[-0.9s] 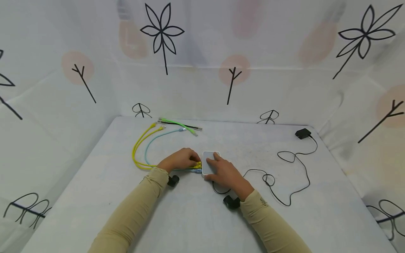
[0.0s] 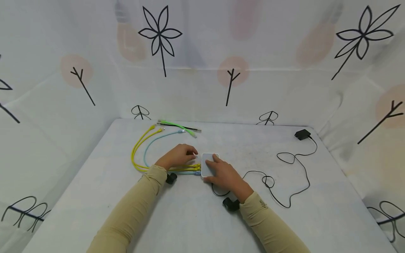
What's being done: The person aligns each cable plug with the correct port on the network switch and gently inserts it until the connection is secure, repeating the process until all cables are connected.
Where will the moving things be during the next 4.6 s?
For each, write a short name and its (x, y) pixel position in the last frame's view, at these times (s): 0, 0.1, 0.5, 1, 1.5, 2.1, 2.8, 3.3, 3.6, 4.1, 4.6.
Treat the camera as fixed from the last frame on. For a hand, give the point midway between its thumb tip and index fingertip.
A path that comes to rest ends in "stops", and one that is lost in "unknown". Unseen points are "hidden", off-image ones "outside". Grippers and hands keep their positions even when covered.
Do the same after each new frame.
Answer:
left hand: (202, 157) (202, 155) (200, 147) (200, 139) (200, 133) (198, 132) (199, 131) (199, 134) (198, 135) stops

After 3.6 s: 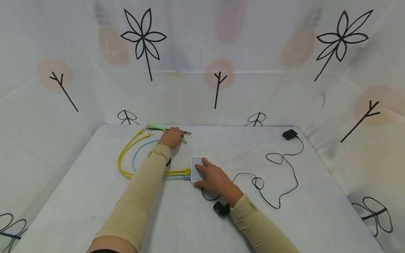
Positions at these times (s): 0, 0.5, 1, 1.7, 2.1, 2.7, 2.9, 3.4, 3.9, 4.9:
green network cable: (166, 129) (164, 128) (158, 129) (148, 146) (144, 154) (139, 159) (139, 160) (140, 165) (141, 167) (142, 169)
left hand: (187, 138) (187, 139) (184, 139) (180, 150) (179, 152) (180, 158) (180, 157) (183, 161) (185, 164) (188, 166)

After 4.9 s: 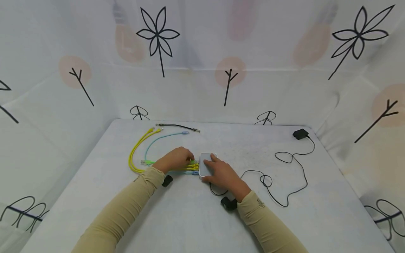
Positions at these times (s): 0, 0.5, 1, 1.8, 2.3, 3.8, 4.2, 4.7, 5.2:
green network cable: (153, 162) (154, 164) (152, 163) (155, 162) (155, 161) (153, 160) (182, 160) stops
left hand: (198, 162) (199, 162) (198, 162) (197, 164) (197, 163) (199, 163) (201, 156) (202, 146) (202, 139)

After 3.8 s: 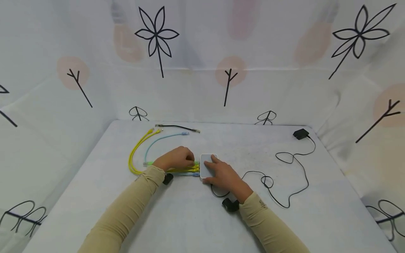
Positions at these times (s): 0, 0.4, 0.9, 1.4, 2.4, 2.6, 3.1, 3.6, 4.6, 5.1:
green network cable: (153, 163) (185, 164) stops
short black network cable: (178, 126) (178, 126) (178, 126) (178, 126) (178, 126) (178, 126) (178, 128) (176, 126) (172, 124) (167, 123)
left hand: (200, 165) (201, 157) (202, 147) (202, 139) (201, 130) (200, 131) (198, 132) (199, 130) (196, 129) (193, 130)

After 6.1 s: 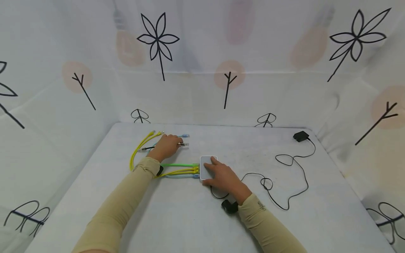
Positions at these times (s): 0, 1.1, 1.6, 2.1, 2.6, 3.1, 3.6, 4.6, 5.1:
short black network cable: (154, 147) (156, 156) (159, 158) stops
left hand: (187, 146) (192, 159) (195, 161) (197, 161) (197, 162) (197, 162) (198, 162) (200, 161) (201, 162)

